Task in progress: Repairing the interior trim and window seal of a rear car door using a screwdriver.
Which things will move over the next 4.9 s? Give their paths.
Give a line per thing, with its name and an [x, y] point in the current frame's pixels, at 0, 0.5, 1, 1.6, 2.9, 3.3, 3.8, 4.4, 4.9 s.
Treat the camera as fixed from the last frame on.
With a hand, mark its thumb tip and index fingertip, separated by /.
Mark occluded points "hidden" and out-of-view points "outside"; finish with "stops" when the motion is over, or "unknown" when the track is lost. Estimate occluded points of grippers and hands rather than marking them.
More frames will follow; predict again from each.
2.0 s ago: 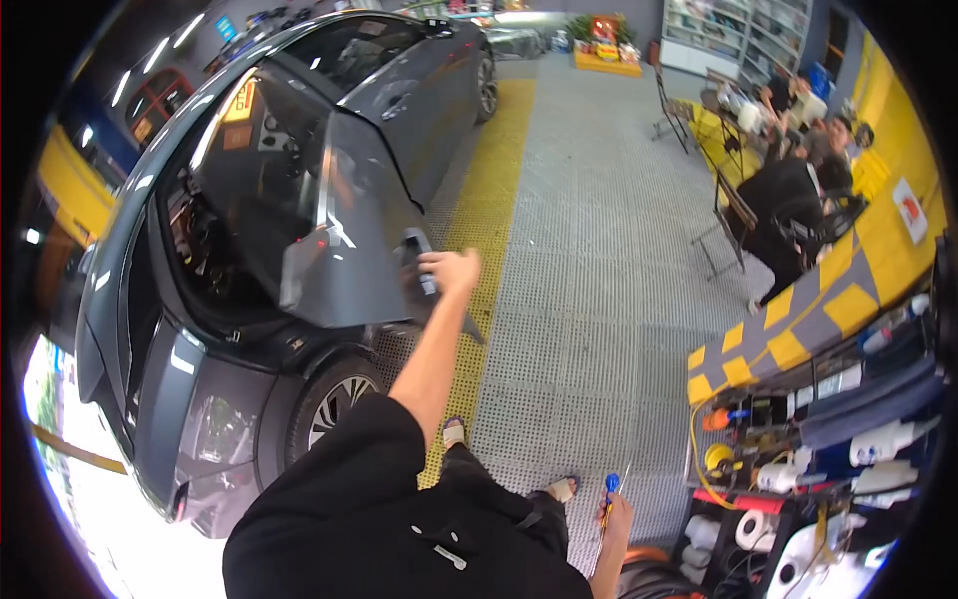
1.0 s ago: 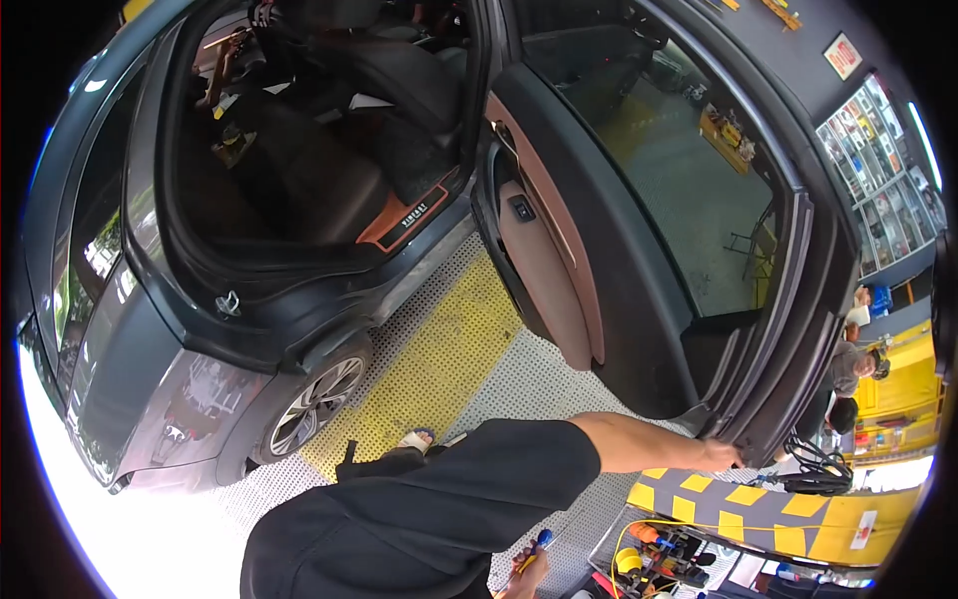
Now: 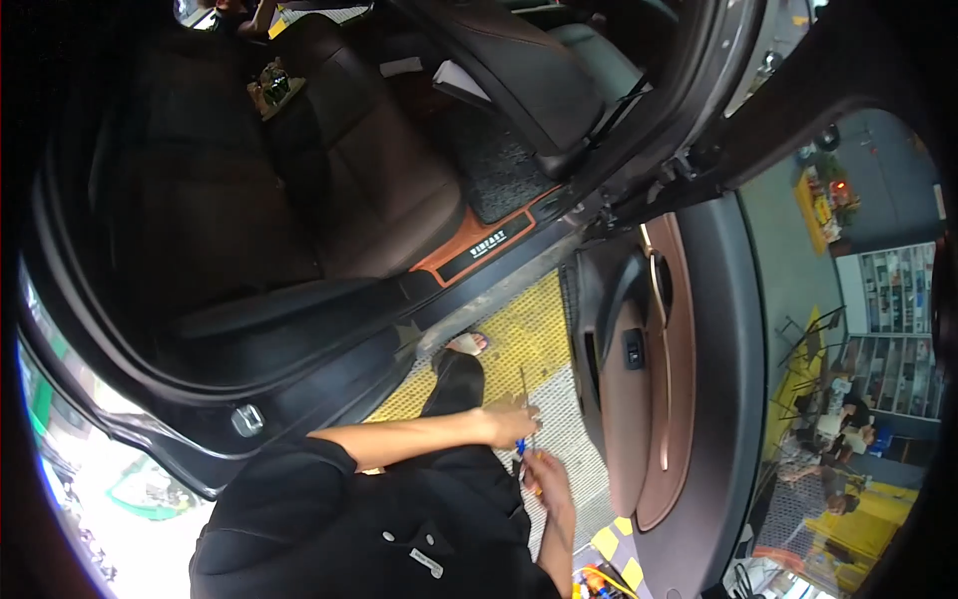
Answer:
blue-handled screwdriver: [521, 446] [520, 370] [436, 266] hidden [491, 157] stops
yellow-handled screwdriver: [533, 482] [550, 396] [556, 427] [562, 389] [602, 342] [599, 336] [598, 327] [644, 368] [635, 396]
left hand: [510, 446]/[534, 426] [507, 359]/[525, 341] [429, 270]/[424, 267] [476, 210]/[469, 224] [478, 208]/[474, 196] [556, 383]/[569, 379] [545, 385]/[550, 358] [612, 350]/[618, 341] [666, 319]/[664, 316]
right hand: [527, 452]/[523, 464] [538, 372]/[525, 380] [542, 413]/[529, 415] [547, 410]/[538, 409] [587, 395]/[575, 380] [591, 384]/[583, 371] [591, 373]/[574, 362] [643, 405]/[629, 401] [648, 408]/[636, 404]

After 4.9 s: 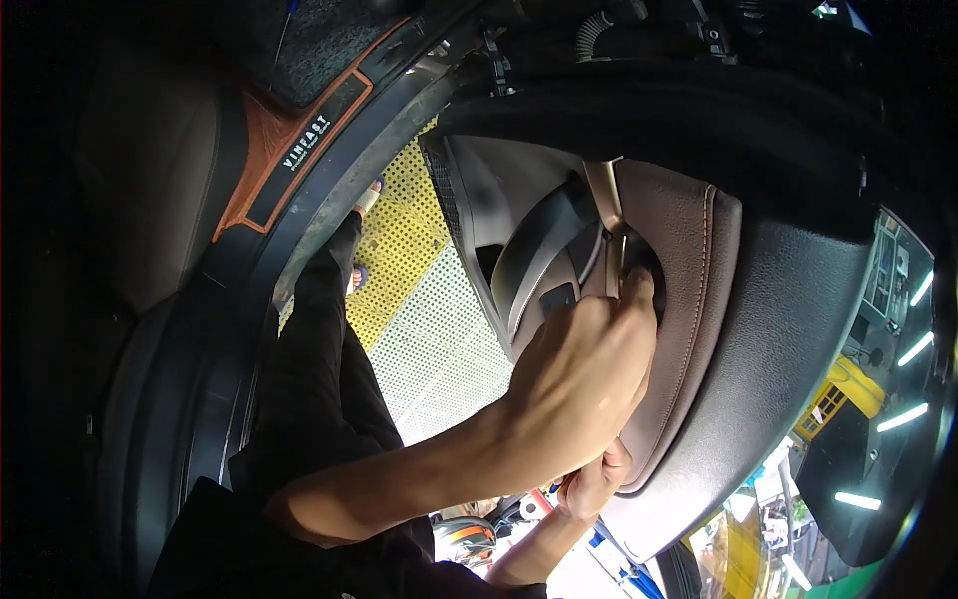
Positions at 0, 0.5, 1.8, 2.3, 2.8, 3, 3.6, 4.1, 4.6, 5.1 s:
grey rear car door: [763, 337] [763, 337] [763, 337] [763, 337] [763, 337] [763, 337] [763, 337] [743, 484] [720, 549] [720, 549]
yellow-handled screwdriver: [576, 476] [585, 444] [598, 462] [383, 387] [327, 192] [308, 116] [303, 81] hidden hidden hidden
black window frame trim: hidden hidden hidden hidden hidden hidden [655, 541] [655, 492] [662, 513] [662, 526]
left hand: [630, 332]/[624, 311] [630, 318]/[625, 319] [579, 236]/[582, 253] [309, 115]/[305, 129] [230, 141]/[233, 108] [236, 144]/[236, 109] [240, 114]/[241, 92] [611, 591]/outside [649, 566]/[667, 584] [655, 563]/[694, 581]
right hand: [591, 430]/[574, 420] [598, 417]/[585, 404] [578, 430]/[562, 432] [383, 365]/[378, 343] [334, 186]/[330, 177] [319, 108]/[321, 108] [495, 413]/[490, 406] [680, 536]/[649, 563] [675, 547]/[658, 560] [677, 547]/[658, 560]

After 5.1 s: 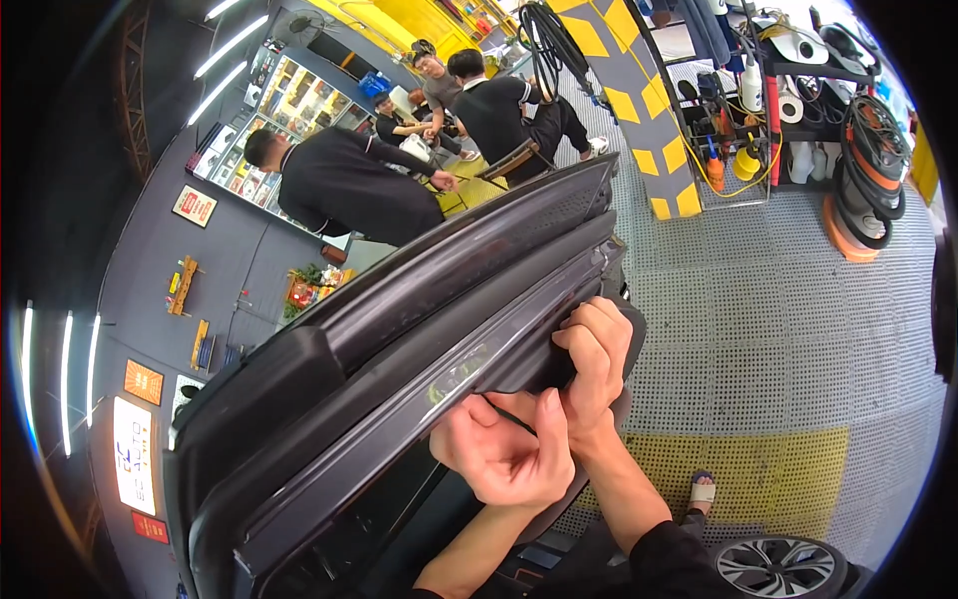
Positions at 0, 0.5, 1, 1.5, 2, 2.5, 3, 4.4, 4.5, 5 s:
black window frame trim: [531, 364] [534, 371] [522, 387] [521, 384] [523, 391] [527, 386] [574, 368] [524, 203] [539, 193] [534, 176]
left hand: [544, 396]/[439, 394] [542, 417]/[441, 401] [527, 443]/[442, 394] [547, 433]/[460, 396] [560, 414]/[468, 400] [537, 428]/[454, 400] [589, 397]/[505, 391] [578, 397]/[516, 347] [575, 396]/[518, 343] [564, 393]/[518, 340]
right hand: [499, 374]/[559, 331] [497, 383]/[561, 328] [481, 405]/[546, 339] [484, 390]/[546, 346] [493, 390]/[548, 349] [489, 403]/[549, 346] [538, 382]/[570, 326] [564, 384]/[524, 355] [588, 396]/[540, 351] [548, 382]/[516, 348]

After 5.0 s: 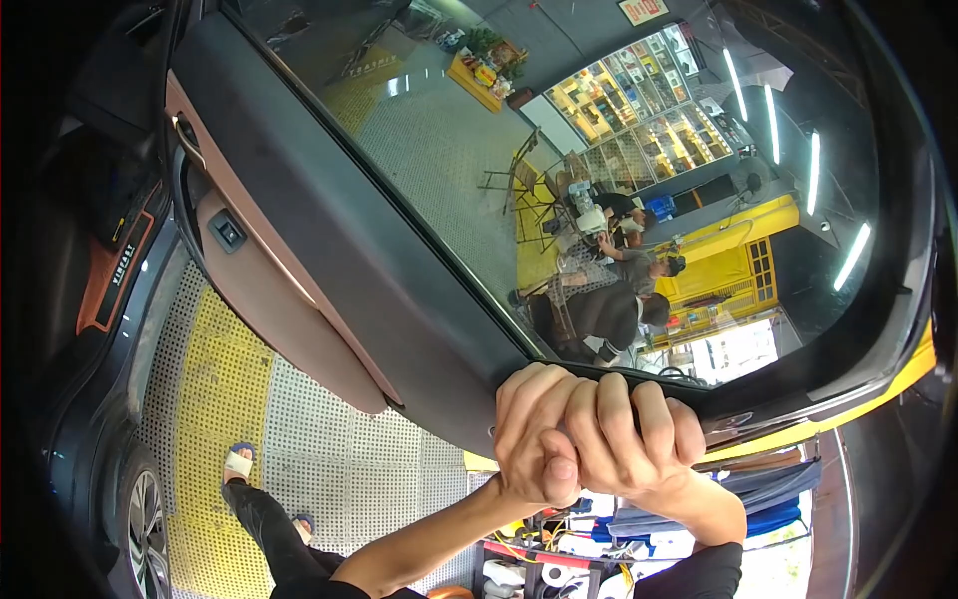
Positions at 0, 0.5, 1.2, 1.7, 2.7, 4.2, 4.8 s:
black window frame trim: [629, 386] [636, 387] [621, 388] [615, 408] [564, 442] [496, 417] [515, 396]
left hand: [571, 450]/[583, 387] [567, 481]/[580, 387] [570, 494]/[579, 382] [596, 419]/[586, 373] [580, 426]/[605, 368] [467, 390]/[453, 371] [485, 349]/[521, 307]
right hand: [565, 425]/[592, 394] [555, 454]/[588, 401] [576, 461]/[591, 436] [591, 469]/[639, 449] [538, 402]/[559, 428] [492, 362]/[548, 436] [499, 337]/[563, 428]

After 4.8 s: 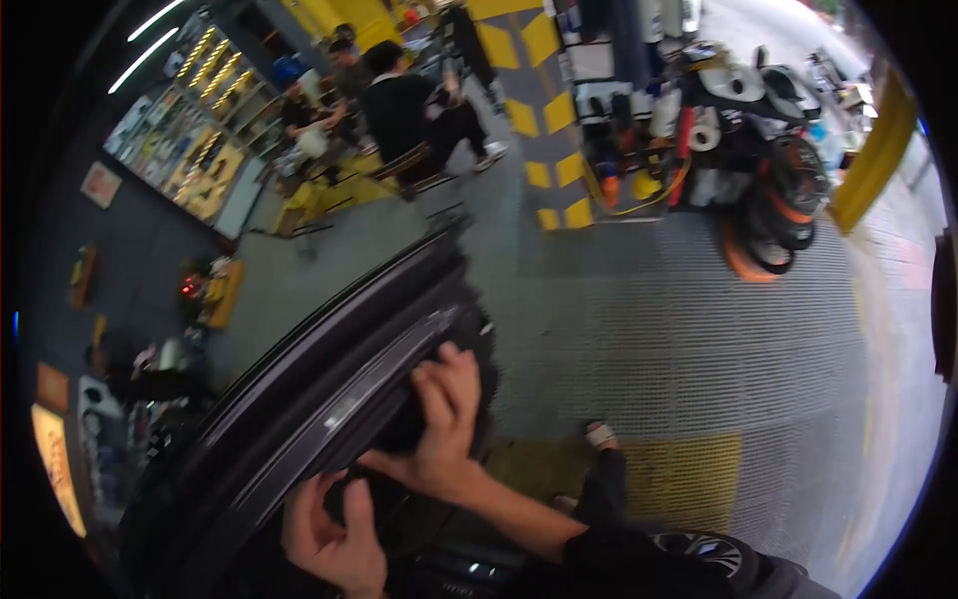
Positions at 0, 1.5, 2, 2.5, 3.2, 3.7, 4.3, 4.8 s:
black window frame trim: [392, 427] hidden hidden hidden hidden [395, 391] [370, 445] [385, 453]

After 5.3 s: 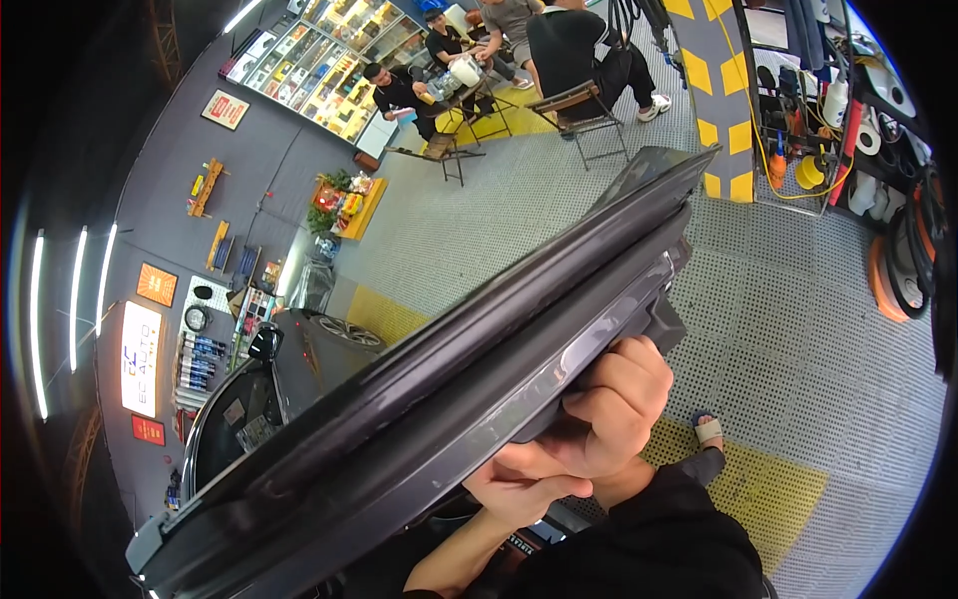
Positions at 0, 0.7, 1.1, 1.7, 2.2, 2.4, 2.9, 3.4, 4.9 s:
black window frame trim: [554, 412] [546, 415] [556, 399] [571, 407] [581, 414] [586, 410] [618, 383] hidden hidden
left hand: [584, 498]/[531, 415] [587, 498]/[539, 424] [592, 491]/[532, 396] [541, 426]/[526, 380] [561, 421]/[554, 405] [564, 413]/[544, 388] [594, 397]/[551, 372] [606, 409]/[555, 369] [573, 401]/[552, 374]
right hand: [460, 428]/[577, 402] [468, 425]/[578, 397] [471, 407]/[573, 388] [522, 398]/[563, 393] [531, 398]/[562, 398] [539, 387]/[572, 394] [569, 364]/[597, 364] [584, 347]/[654, 259] [589, 363]/[679, 281]

